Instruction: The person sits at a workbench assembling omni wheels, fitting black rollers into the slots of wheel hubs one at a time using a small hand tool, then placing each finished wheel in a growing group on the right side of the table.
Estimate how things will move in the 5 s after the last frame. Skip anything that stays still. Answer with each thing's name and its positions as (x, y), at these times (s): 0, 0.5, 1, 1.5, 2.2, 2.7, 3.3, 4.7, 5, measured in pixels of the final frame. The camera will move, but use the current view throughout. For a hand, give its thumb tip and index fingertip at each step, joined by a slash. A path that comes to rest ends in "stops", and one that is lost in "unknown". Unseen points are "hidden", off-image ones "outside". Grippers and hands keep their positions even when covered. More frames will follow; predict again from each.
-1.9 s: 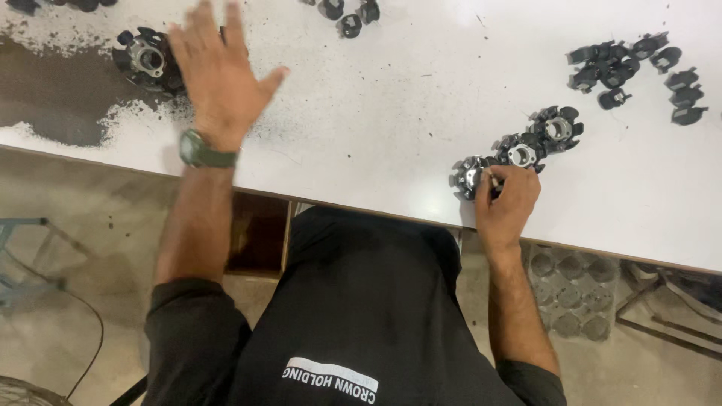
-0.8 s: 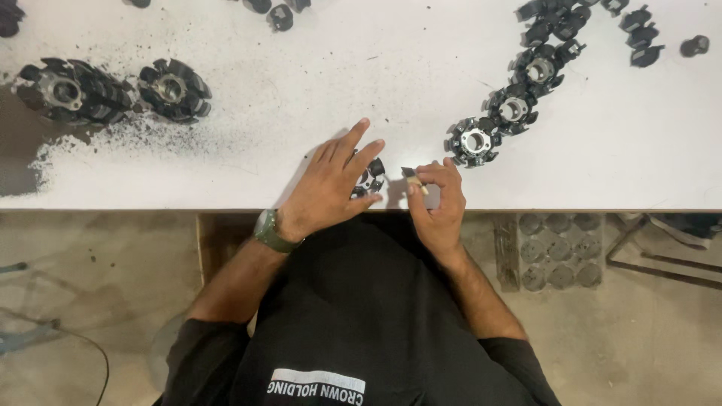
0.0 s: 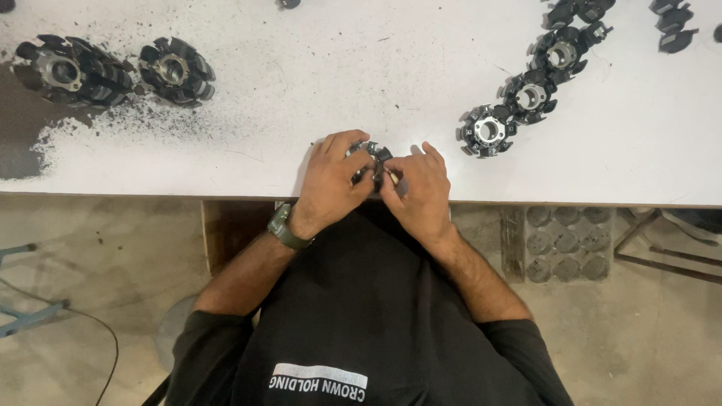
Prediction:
black wheel with metal hub: (368, 167) (369, 167) (370, 166) (369, 165) (369, 164) (372, 167) (372, 164) (456, 143) (456, 143)
black wheel with metal hub: (173, 69) (173, 69) (173, 69) (173, 69) (173, 69) (173, 69) (173, 69) (357, 163) (356, 164)
left hand: (368, 172)/(369, 164) (369, 166)/(365, 162) (370, 165)/(369, 160) (369, 163)/(363, 148) (365, 163)/(372, 153) (361, 161)/(363, 150) (363, 170)/(366, 157) (358, 164)/(353, 157) (357, 165)/(353, 159)

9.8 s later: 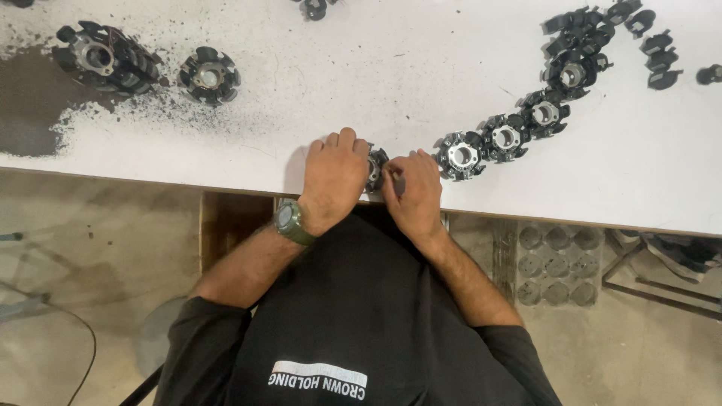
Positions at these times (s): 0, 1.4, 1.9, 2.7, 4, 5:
black wheel with metal hub: (363, 168) (369, 177) (371, 172) (471, 69) stops
black wheel with metal hub: (209, 76) (209, 76) (209, 76) (345, 172) (349, 176) (353, 173)
small blade tool: (395, 177) (387, 184) (395, 179) (409, 171) (374, 183) (376, 180)
left hand: (364, 167)/(359, 155) (355, 175)/(358, 163) (362, 178)/(362, 171) (356, 204)/(361, 124) (354, 173)/(349, 170) (352, 171)/(348, 171)
right hand: (386, 172)/(390, 167) (381, 183)/(381, 173) (381, 177)/(382, 170) (411, 178)/(418, 170) (368, 182)/(370, 174) (372, 178)/(371, 171)

